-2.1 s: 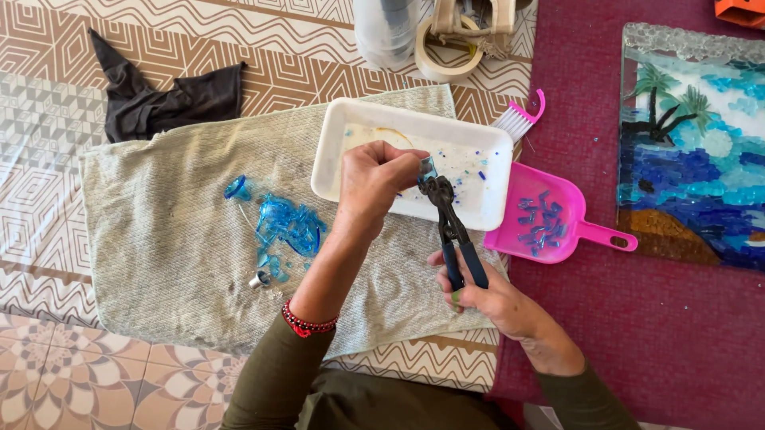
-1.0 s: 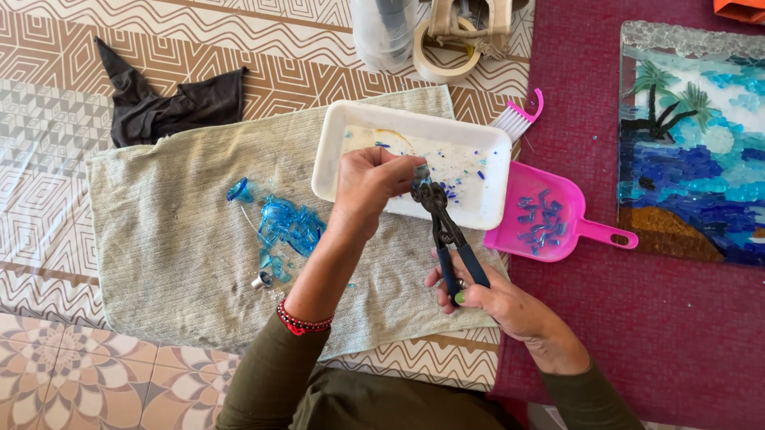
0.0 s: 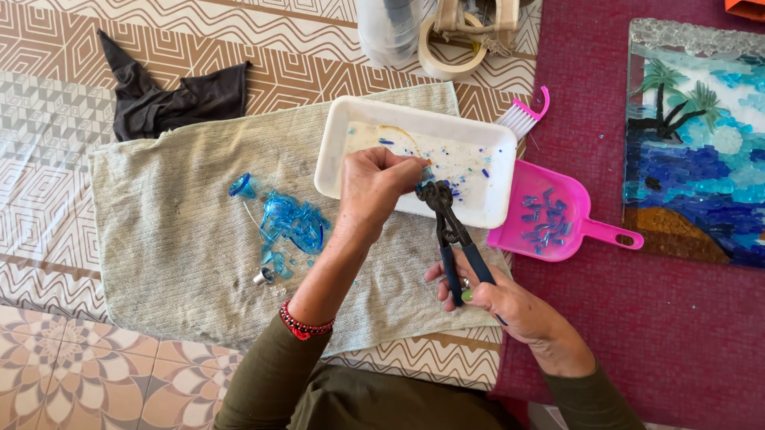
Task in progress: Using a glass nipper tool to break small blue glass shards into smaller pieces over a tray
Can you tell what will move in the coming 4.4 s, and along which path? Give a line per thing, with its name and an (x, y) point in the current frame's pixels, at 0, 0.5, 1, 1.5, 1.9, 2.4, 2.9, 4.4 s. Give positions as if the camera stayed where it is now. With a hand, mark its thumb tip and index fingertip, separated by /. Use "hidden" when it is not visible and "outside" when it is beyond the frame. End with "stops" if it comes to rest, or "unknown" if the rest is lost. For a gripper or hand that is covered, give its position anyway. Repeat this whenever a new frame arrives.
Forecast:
black wheeled glass nippers: (451, 229) (452, 230) (454, 231) (471, 219) (467, 223) (456, 227) (457, 223) (435, 200)
small light blue glass shard: (426, 176) (424, 178) (419, 166) (408, 154) (426, 162) (429, 166) (425, 175) (398, 154)
left hand: (419, 170)/(417, 176) (416, 171)/(412, 179) (403, 165)/(405, 165) (405, 158)/(407, 134) (413, 167)/(408, 164) (415, 172)/(416, 172) (416, 179)/(415, 179) (398, 167)/(400, 132)
right hand: (467, 298)/(432, 258) (470, 299)/(437, 255) (473, 301)/(439, 268) (458, 280)/(446, 244) (465, 280)/(442, 245) (467, 283)/(450, 268) (466, 279)/(448, 270) (442, 254)/(426, 248)

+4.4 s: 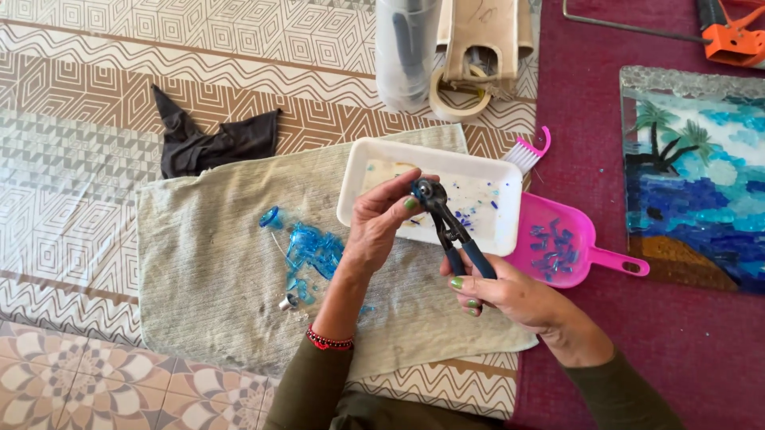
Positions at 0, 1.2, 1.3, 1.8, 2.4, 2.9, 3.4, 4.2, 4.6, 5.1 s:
black wheeled glass nippers: (449, 229) (439, 234) (439, 234) (437, 235) (439, 242) (439, 239) (462, 219) (471, 212) (450, 230) (447, 233)
left hand: (416, 200)/(417, 169) (400, 177)/(434, 168) (398, 177)/(433, 168) (397, 180)/(430, 170) (399, 183)/(429, 173) (393, 182)/(427, 172) (416, 185)/(413, 166) (418, 183)/(407, 164) (405, 183)/(388, 168) (409, 190)/(398, 172)
right hand: (457, 279)/(443, 275) (436, 273)/(429, 280) (434, 273)/(429, 281) (435, 274)/(429, 284) (430, 281)/(422, 284) (436, 271)/(433, 281) (461, 264)/(440, 256) (466, 264)/(453, 252) (454, 279)/(441, 281) (458, 288)/(435, 270)

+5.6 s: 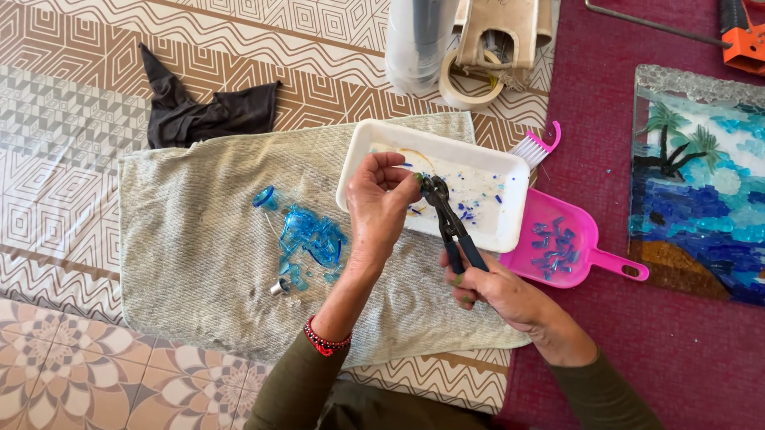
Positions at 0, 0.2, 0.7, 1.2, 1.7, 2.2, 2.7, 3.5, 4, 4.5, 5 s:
black wheeled glass nippers: (449, 225) (450, 225) (445, 229) (446, 235) (445, 229) (461, 217) (502, 196) (513, 178) (498, 156) (557, 152) (539, 158)
small light blue glass shard: (422, 179) (422, 180) hidden hidden hidden (416, 187) (434, 180) hidden hidden (466, 195) (452, 189)
left hand: (415, 180)/(403, 163) (415, 181)/(403, 162) (402, 157)/(442, 164) (403, 158)/(440, 175) (405, 158)/(441, 171) (398, 149)/(440, 152) (437, 189)/(438, 147) (430, 217)/(431, 132) (436, 216)/(440, 141) (460, 199)/(459, 186) (447, 188)/(443, 186)
right hand: (455, 280)/(443, 270) (456, 278)/(447, 273) (440, 279)/(431, 275) (432, 274)/(426, 279) (434, 260)/(436, 279) (463, 259)/(439, 262) (491, 239)/(471, 228) (467, 236)/(475, 215) (447, 208)/(465, 189) (472, 188)/(497, 175) (471, 197)/(487, 182)

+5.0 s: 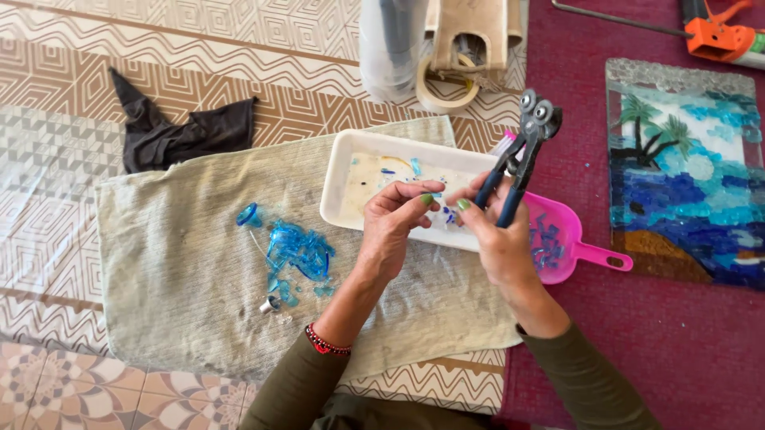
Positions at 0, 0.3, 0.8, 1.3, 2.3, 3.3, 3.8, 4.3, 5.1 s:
black wheeled glass nippers: (519, 160) (505, 185) (476, 226) (459, 240) (453, 244) stops
left hand: (431, 195)/(427, 193) (426, 194)/(423, 188) (428, 195)/(421, 170) (430, 201)/(426, 194) (429, 202)/(424, 204) (425, 207)/(420, 209) stops
right hand: (456, 203)/(470, 187) (470, 229)/(470, 214) (461, 279)/(449, 261) (447, 287)/(438, 275) (442, 298)/(432, 280) (443, 306)/(430, 287) (446, 303)/(430, 289) (447, 307)/(431, 291) (448, 304)/(437, 293)

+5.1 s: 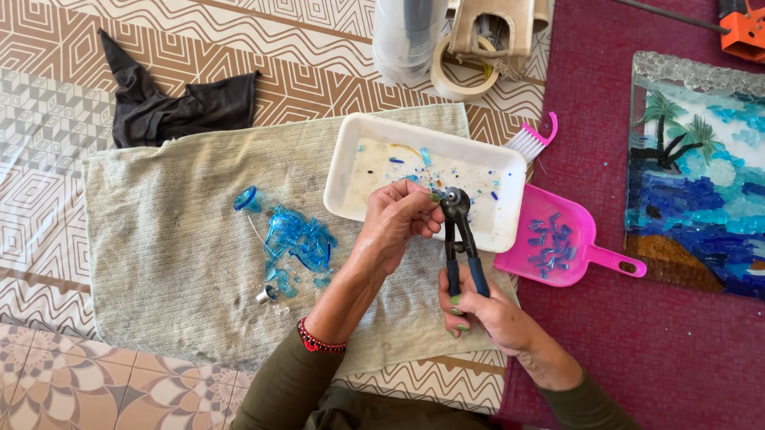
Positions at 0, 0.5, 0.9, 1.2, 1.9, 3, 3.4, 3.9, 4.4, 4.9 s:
right hand: (454, 302)/(443, 290) (462, 309)/(438, 291) (461, 307)/(441, 292) (463, 314)/(441, 293) (466, 312)/(447, 293) (460, 313)/(439, 294) (466, 310)/(444, 291) (468, 319)/(439, 290) (469, 321)/(441, 290) (466, 310)/(450, 293)

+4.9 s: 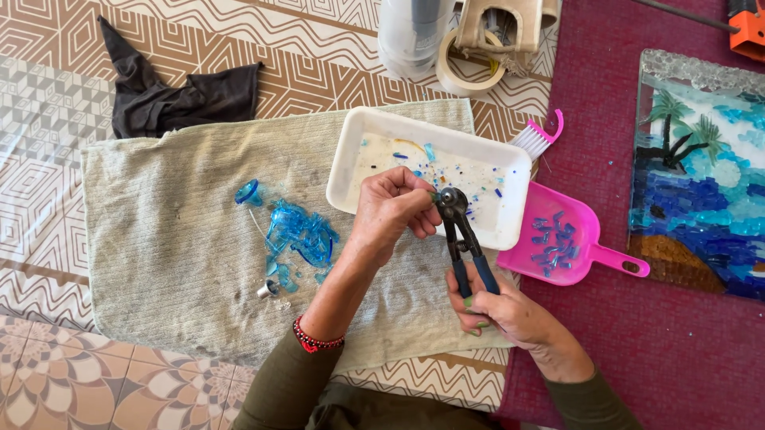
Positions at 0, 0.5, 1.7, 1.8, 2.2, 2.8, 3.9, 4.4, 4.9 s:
black wheeled glass nippers: (461, 241) (462, 244) (459, 246) (458, 247) (459, 246) (484, 230) (474, 235) stops
left hand: (429, 200)/(432, 196) (422, 200)/(433, 191) (422, 202)/(430, 197) (421, 202)/(431, 198) (420, 204)/(432, 198) (437, 185)/(437, 177) (446, 195)/(444, 188) (449, 199)/(447, 192) (448, 199)/(448, 192)
right hand: (468, 307)/(452, 290) (475, 312)/(446, 288) (475, 319)/(443, 291) (474, 319)/(446, 294) (470, 312)/(452, 297) (485, 299)/(463, 274) (476, 310)/(455, 277) stops

